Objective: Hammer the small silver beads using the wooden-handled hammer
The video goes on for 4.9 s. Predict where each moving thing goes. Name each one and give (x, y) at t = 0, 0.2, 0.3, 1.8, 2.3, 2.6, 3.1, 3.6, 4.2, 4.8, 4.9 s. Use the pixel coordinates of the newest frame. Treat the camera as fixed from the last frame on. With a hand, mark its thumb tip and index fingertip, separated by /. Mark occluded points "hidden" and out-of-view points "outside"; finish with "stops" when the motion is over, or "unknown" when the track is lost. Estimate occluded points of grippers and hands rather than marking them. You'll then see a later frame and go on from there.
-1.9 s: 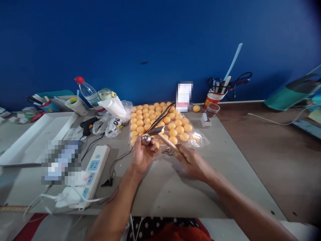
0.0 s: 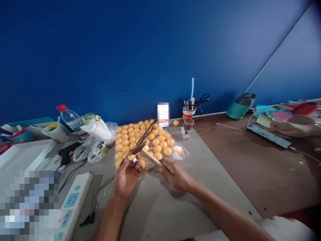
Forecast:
wooden-handled hammer: (154, 160) (151, 163) (151, 162) (146, 169) (145, 169) (145, 169) (146, 166) (146, 169) (147, 166) (146, 168) (146, 168)
silver studded ball: (132, 161) (132, 159) (131, 159) hidden hidden hidden (126, 157) stops
right hand: (159, 170)/(164, 174) (159, 171)/(162, 175) (158, 171)/(162, 176) (156, 177)/(154, 173) (155, 178)/(154, 174) (155, 177)/(153, 173) (156, 175)/(153, 171) (155, 177)/(153, 172) (157, 174)/(154, 170) (156, 177)/(153, 172) (156, 177)/(153, 173)

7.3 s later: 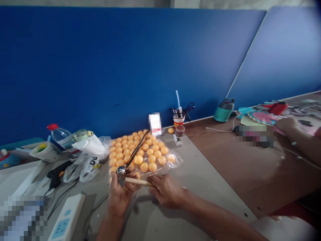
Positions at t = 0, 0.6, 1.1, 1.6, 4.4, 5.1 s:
wooden-handled hammer: (140, 182) (143, 178) (142, 179) (142, 178) (147, 169) (150, 167)
silver studded ball: (121, 171) (122, 170) (122, 171) (121, 172) (129, 162) (128, 163)
left hand: (119, 169)/(127, 168) (120, 171)/(125, 168) (119, 170)/(125, 169) (117, 169)/(125, 168) (129, 160)/(131, 158) (123, 160)/(126, 156)
right hand: (150, 189)/(148, 185) (152, 186)/(149, 181) (152, 187)/(150, 183) (152, 187)/(150, 183) (155, 176)/(154, 174) (155, 175)/(158, 179)

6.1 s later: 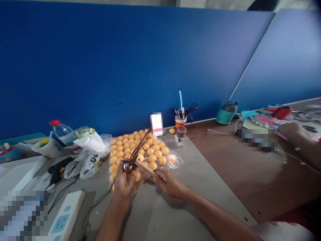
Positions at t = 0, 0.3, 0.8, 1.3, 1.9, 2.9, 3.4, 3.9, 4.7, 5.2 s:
wooden-handled hammer: (148, 170) (148, 170) (155, 160) (168, 151) (174, 151) (171, 152) (179, 163) stops
silver studded ball: (127, 165) (127, 166) (129, 165) (134, 164) (140, 169) (146, 167) (152, 171) (154, 174) stops
right hand: (154, 179)/(159, 182) (154, 179)/(159, 183) (159, 170)/(163, 175) (172, 157)/(170, 154) (178, 154)/(176, 150) (170, 156)/(166, 151) (155, 176)/(149, 166) (153, 180)/(150, 168) (153, 179)/(151, 165) (157, 177)/(151, 167)

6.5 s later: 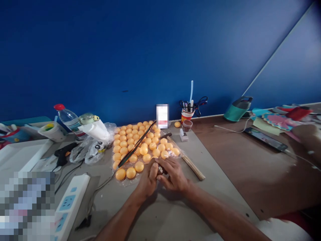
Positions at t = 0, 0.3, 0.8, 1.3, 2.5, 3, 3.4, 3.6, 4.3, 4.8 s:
silver studded ball: (160, 169) (158, 168) (154, 165) (155, 164) (160, 160) stops
left hand: (157, 161)/(163, 167) (158, 160)/(159, 167) (159, 163)/(159, 165) (158, 163)/(159, 166) (155, 158)/(162, 156) (161, 163)/(163, 155) (161, 164)/(162, 155) (159, 163)/(162, 157) (160, 162)/(162, 160) (160, 162)/(162, 158)
right hand: (158, 176)/(153, 160) (156, 172)/(152, 160) (155, 174)/(152, 159) (156, 172)/(153, 160) (161, 166)/(155, 153) (162, 163)/(157, 152) (161, 164)/(155, 155) (161, 164)/(155, 156) (161, 162)/(153, 157) (161, 161)/(154, 157)

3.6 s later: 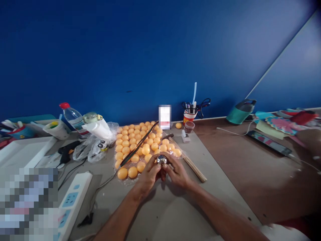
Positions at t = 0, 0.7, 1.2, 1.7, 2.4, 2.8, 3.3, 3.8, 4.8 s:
right hand: (164, 165)/(157, 156) (163, 162)/(155, 157) (163, 161)/(156, 157) (162, 162)/(155, 158) (164, 158)/(157, 156) (164, 158)/(156, 157) (164, 158)/(156, 159) (162, 162)/(158, 159) (164, 162)/(158, 161)

